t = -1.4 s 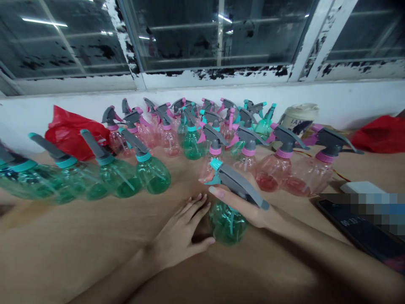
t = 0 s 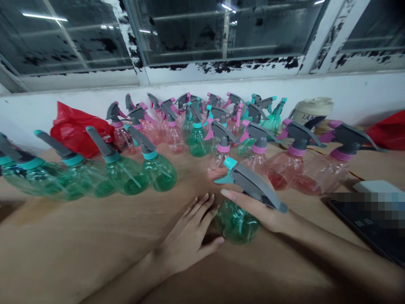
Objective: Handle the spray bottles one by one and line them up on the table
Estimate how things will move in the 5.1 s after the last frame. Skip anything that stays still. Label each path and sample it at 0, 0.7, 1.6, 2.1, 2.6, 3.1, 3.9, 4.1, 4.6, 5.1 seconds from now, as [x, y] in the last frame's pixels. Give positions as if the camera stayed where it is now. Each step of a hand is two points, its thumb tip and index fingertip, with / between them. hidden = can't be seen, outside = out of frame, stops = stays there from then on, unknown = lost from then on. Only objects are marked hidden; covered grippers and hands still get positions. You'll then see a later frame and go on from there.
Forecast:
right hand: [223, 196]/[213, 175] [221, 193]/[222, 193] [224, 192]/[216, 174] [226, 193]/[220, 183] [229, 190]/[224, 182] [228, 194]/[219, 170] [228, 188]/[230, 193] [227, 192]/[221, 178] [227, 193]/[220, 171] [226, 190]/[225, 189]

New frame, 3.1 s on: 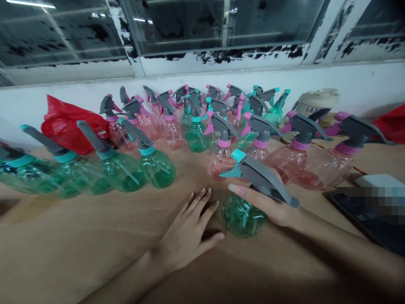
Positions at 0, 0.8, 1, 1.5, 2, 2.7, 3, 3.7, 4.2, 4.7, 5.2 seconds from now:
green spray bottle: [246, 207] [245, 209] [244, 207] [243, 207] [244, 209] [247, 212] [249, 213] [192, 169] [188, 161] [188, 157] [188, 157]
left hand: [223, 237]/[218, 203] [223, 235]/[218, 203] [223, 235]/[218, 202] [222, 236]/[218, 204] [223, 235]/[218, 204] [222, 233]/[217, 203] [220, 236]/[216, 203] [184, 265]/[185, 222] [188, 253]/[188, 215] [198, 237]/[200, 207] [204, 217]/[206, 197]
right hand: [229, 190]/[219, 166] [230, 184]/[231, 190] [229, 189]/[222, 174] [228, 190]/[220, 167] [228, 186]/[226, 185] [237, 217]/[227, 178] [247, 235]/[242, 183] [183, 178]/[195, 155] [182, 169]/[192, 145] [222, 158]/[232, 144] [213, 165]/[230, 154]

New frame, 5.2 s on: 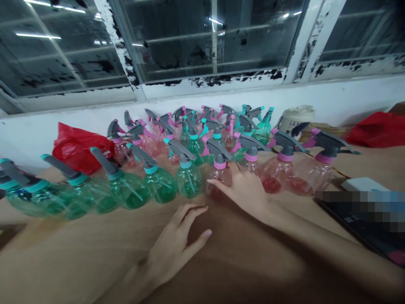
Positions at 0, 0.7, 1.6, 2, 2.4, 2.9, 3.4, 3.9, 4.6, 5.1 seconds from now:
pink spray bottle: [220, 176] [265, 238] [259, 218] [256, 216] stops
left hand: [206, 229]/[208, 210] [265, 271]/[250, 221] [233, 255]/[228, 209] [234, 257]/[228, 210] [234, 255]/[229, 211] [235, 255]/[229, 213] [236, 253]/[229, 214] [234, 250]/[229, 214] stops
right hand: [212, 179]/[227, 168] [266, 252]/[257, 198] [245, 197]/[238, 191] [241, 193]/[240, 198] [238, 197]/[231, 188] [239, 198]/[235, 194] [240, 195]/[238, 198] [239, 203]/[231, 188] [240, 203]/[231, 188] [240, 201]/[235, 196]

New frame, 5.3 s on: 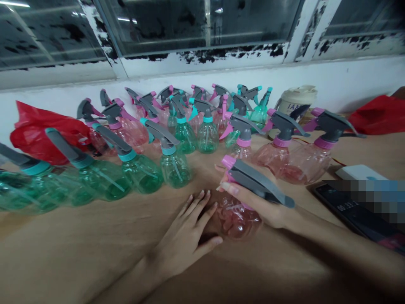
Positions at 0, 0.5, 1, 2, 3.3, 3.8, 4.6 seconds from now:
right hand: [223, 189]/[224, 190] [222, 193]/[216, 168] [223, 192]/[214, 174] [222, 191]/[215, 174] [223, 185]/[222, 184] [220, 192]/[215, 171] [239, 220]/[246, 185]

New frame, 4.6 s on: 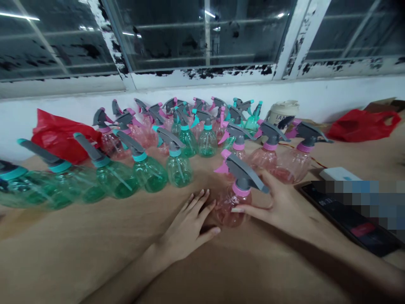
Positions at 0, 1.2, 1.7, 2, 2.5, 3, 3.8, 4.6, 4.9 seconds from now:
pink spray bottle: [235, 200] [208, 160] stops
pink spray bottle: [239, 153] [239, 153] [239, 153] [239, 160] [258, 210] [261, 221] [233, 190] stops
left hand: [220, 231]/[216, 204] [198, 230]/[195, 205] [213, 232]/[217, 211] [217, 227]/[222, 209] [257, 236]/[238, 187] [258, 250]/[239, 197] [224, 236]/[221, 204] stops
right hand: [235, 207]/[240, 180] [220, 162]/[220, 153] [236, 154]/[245, 153] [230, 157]/[242, 154] [249, 214]/[260, 197] [236, 203]/[230, 185] [223, 176]/[220, 173] [223, 178]/[220, 176] [223, 175]/[227, 182]

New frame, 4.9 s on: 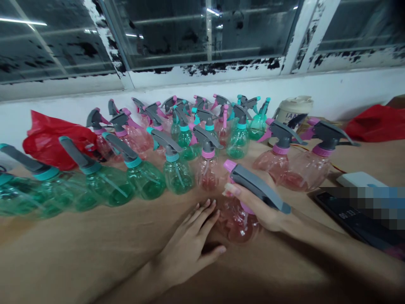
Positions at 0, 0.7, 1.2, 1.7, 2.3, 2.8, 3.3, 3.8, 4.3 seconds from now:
right hand: [226, 187]/[231, 195] [225, 193]/[221, 189] [222, 197]/[217, 185] [230, 199]/[224, 197] [226, 193]/[218, 189] [224, 193]/[220, 190] [225, 195]/[220, 187] [225, 189]/[223, 188] [226, 194]/[220, 189]

